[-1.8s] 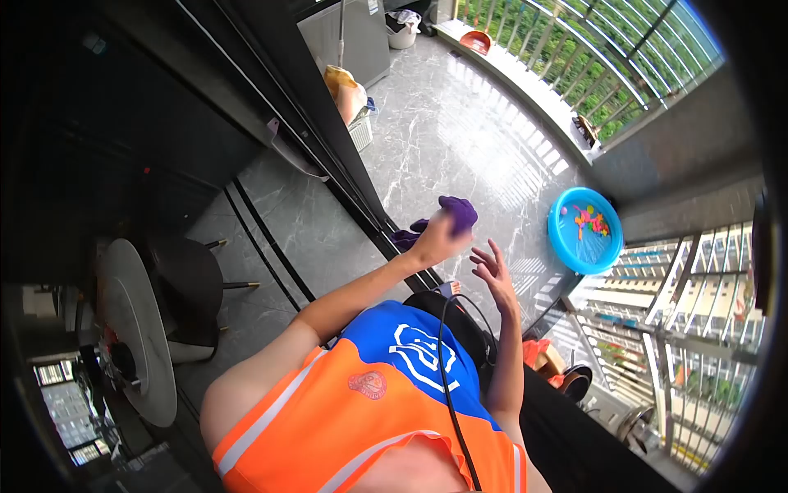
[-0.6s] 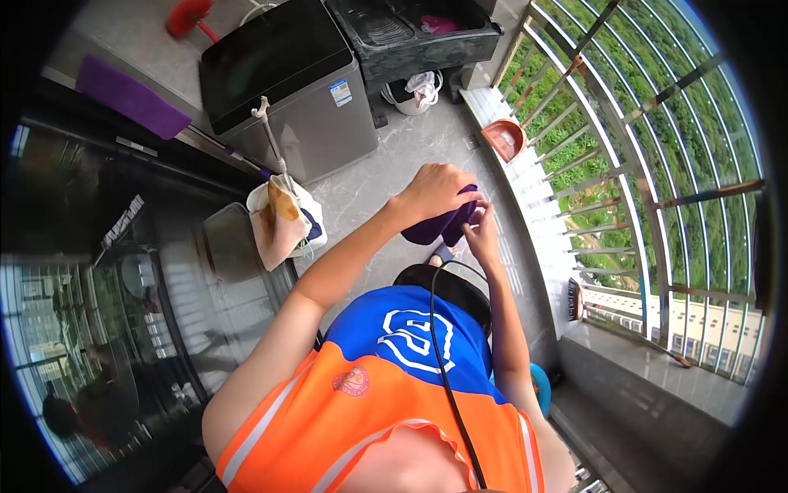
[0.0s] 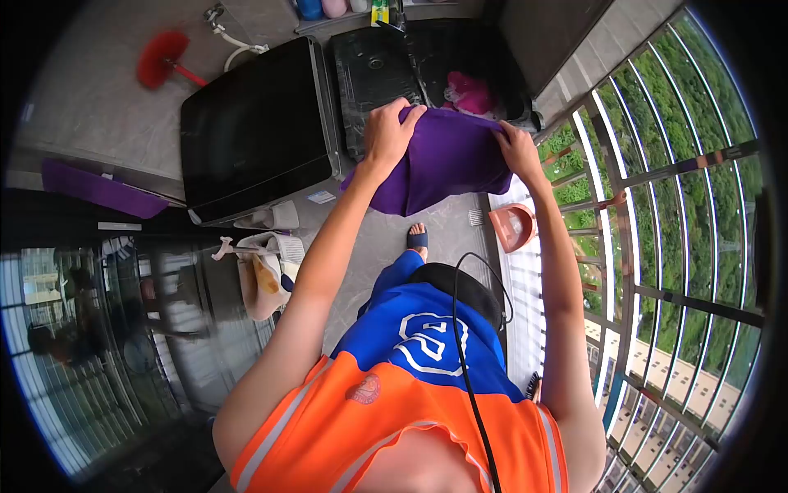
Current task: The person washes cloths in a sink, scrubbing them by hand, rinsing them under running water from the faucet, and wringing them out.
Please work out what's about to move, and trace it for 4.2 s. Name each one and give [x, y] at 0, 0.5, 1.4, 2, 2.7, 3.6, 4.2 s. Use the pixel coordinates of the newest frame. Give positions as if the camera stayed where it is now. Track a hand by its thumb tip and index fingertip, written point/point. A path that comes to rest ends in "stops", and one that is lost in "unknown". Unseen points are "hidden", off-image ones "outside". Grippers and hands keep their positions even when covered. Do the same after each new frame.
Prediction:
purple cloth: [441, 158] [465, 29] [449, 7] [449, 7] [446, 67] [389, 63] [382, 69]
pink cloth: [468, 92] [468, 92] [452, 72] [476, 50] hidden hidden hidden
left hand: [424, 105]/[407, 110] [447, 61]/[438, 46] [399, 36]/[392, 23] [474, 20]/[472, 23] [449, 98]/[450, 103] [377, 80]/[376, 89] [377, 74]/[375, 78]
right hand: [494, 130]/[498, 123] [488, 68]/[487, 65] [447, 70]/[445, 76] [475, 23]/[471, 27] [460, 90]/[462, 87] [396, 67]/[399, 65] [379, 78]/[380, 74]

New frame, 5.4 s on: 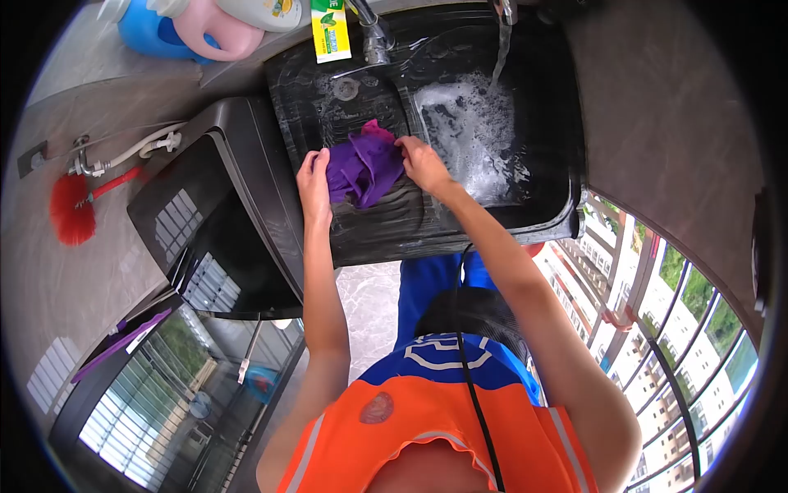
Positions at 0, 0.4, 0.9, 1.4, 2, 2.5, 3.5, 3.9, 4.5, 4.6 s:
purple cloth: [363, 169] [356, 192] [364, 166] [499, 118] [593, 81] [528, 100] [566, 124] [504, 110] [509, 94] [517, 101]
pink cloth: [373, 129] [369, 142] [366, 163] stops
left hand: [323, 149]/[331, 159] [343, 174]/[336, 181] [235, 199]/[225, 204] [454, 140]/[461, 160] [507, 35]/[497, 34] [461, 63]/[456, 58] [466, 54]/[491, 56] [462, 51]/[481, 61] [487, 52]/[493, 57] [488, 58]/[490, 62]
right hand: [404, 158]/[399, 141] [373, 207]/[372, 147] [457, 87]/[448, 73] [462, 30]/[456, 28] [570, 44]/[545, 23] [485, 49]/[486, 51] [581, 102]/[577, 103] [487, 60]/[498, 65] [488, 88]/[466, 103] [524, 82]/[478, 94]

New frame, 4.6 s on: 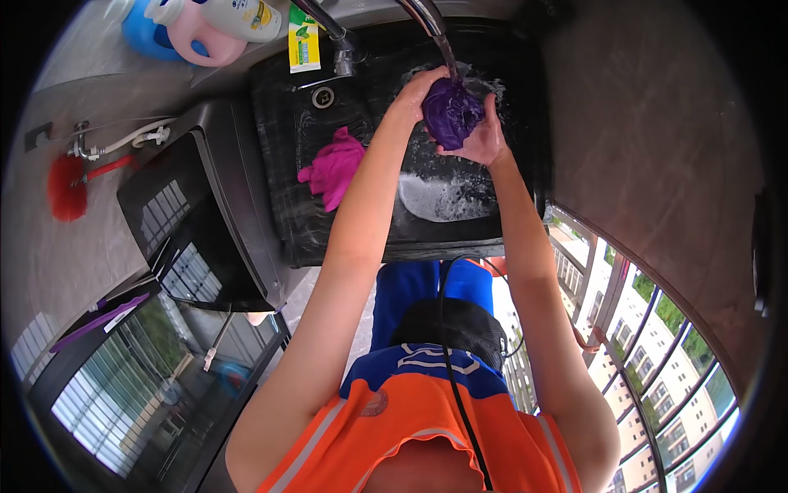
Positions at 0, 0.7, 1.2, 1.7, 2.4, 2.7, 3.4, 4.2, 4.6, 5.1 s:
purple cloth: [452, 111] [431, 110] [429, 127] [467, 92] [383, 140] [366, 132] [320, 118] [325, 113] stops
pink cloth: [332, 168] [332, 168] [332, 168] [332, 168] [332, 168] [332, 168] [332, 168] [333, 171] [418, 146] [446, 95]
left hand: [450, 72]/[454, 75] [435, 75]/[430, 76] [423, 84]/[422, 92] [478, 56]/[457, 46] [384, 114]/[385, 108] [353, 102]/[353, 111] [296, 137]/[285, 134] [307, 175]/[307, 168] [386, 141]/[381, 132] [429, 85]/[443, 95]
right hand: [483, 95]/[437, 107] [434, 134]/[437, 115] [472, 109]/[421, 123] [475, 67]/[450, 76] [382, 147]/[371, 152] [353, 164]/[360, 151] [327, 136]/[325, 101] [341, 169]/[349, 162] [432, 132]/[447, 125] [433, 55]/[448, 56]

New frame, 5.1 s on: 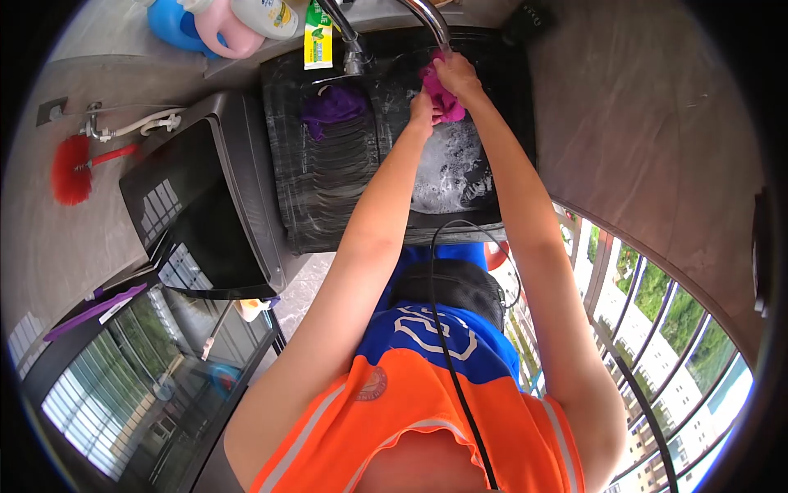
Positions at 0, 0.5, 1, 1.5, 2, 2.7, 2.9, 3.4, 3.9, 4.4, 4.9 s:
pink cloth: [442, 94] [477, 74] [480, 95] [427, 97] [461, 97] [364, 138] [339, 165] [304, 192] [315, 194] [328, 191] [327, 193]
chrome gooseneck faucet: [427, 15] [427, 15] [427, 15] [427, 15] [427, 15] [427, 15] [427, 15] [427, 15] [427, 15] [369, 36] [334, 67]
left hand: [427, 85]/[439, 94] [442, 79]/[446, 76] [422, 80]/[427, 83] [413, 59]/[409, 70] [443, 58]/[437, 53] [313, 131]/[310, 127] [302, 156]/[282, 140] [309, 186]/[308, 183] [312, 183]/[311, 182] [324, 182]/[323, 179] [324, 175]/[325, 174]
right hand: [433, 58]/[445, 59] [483, 38]/[479, 40] [515, 64]/[523, 58] [436, 70]/[437, 69] [476, 48]/[456, 59] [424, 52]/[391, 67] [387, 107]/[364, 114] [315, 92]/[321, 80] [310, 94]/[314, 80] [351, 85]/[345, 60] [313, 93]/[326, 59]

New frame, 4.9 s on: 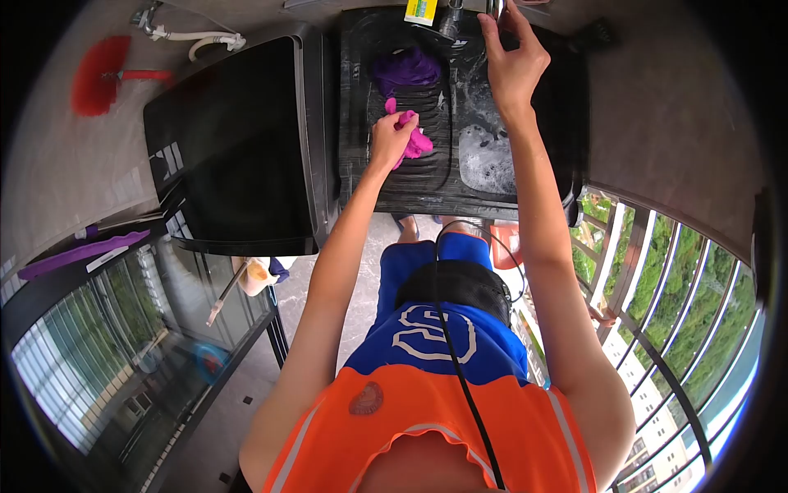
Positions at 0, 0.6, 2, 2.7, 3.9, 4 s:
pink cloth: [412, 137] [413, 121] [407, 108] [406, 95] [415, 91] [421, 86]
chrome gooseneck faucet: [496, 9] [438, 14] stops
left hand: [417, 117]/[413, 119] [429, 97]/[434, 84] [398, 100]/[397, 98] [408, 79]/[403, 80] [401, 95]/[394, 92] [404, 98]/[396, 82]
right hand: [484, 18]/outside [429, 92]/[442, 86] [412, 99]/[416, 101] [409, 76]/[415, 81] [481, 107]/[484, 98] [496, 122]/[498, 115]

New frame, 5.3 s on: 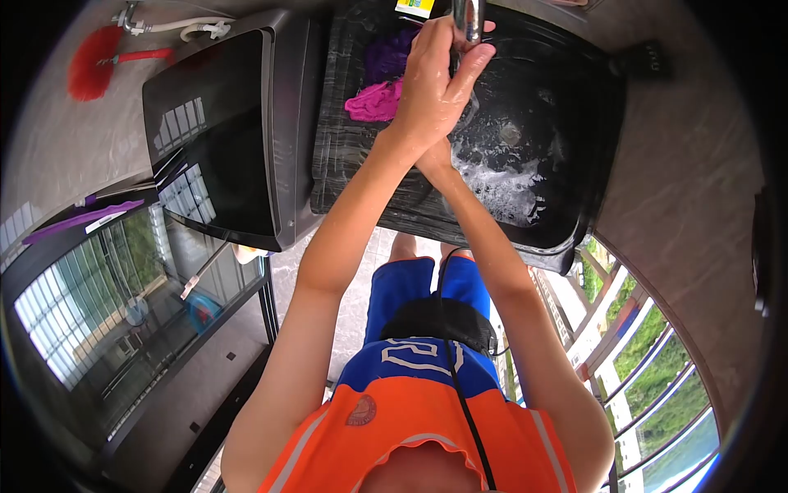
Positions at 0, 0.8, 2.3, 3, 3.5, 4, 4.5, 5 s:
purple cloth: [389, 57] [389, 57] [389, 57] [389, 57] [387, 54] [373, 79] [381, 90] [415, 120]
pink cloth: [374, 102] [401, 94] [382, 101] [389, 121] [348, 147] [340, 145] stops
chrome gooseneck faucet: [468, 20] outside stops
left hand: [494, 55]/[477, 44] [394, 101]/[385, 85] [384, 119]/[375, 124] [367, 121]/[366, 133] [317, 137]/[317, 144] [354, 130]/[336, 104] [356, 88]/[382, 75] [383, 102]/[385, 73]
right hand: [402, 128]/[410, 128] [477, 110]/[469, 106] [486, 16]/[502, 11] [486, 104]/[482, 100] [413, 65]/[404, 35] [383, 75]/[382, 65] [410, 83]/[389, 73] [446, 130]/[464, 142]

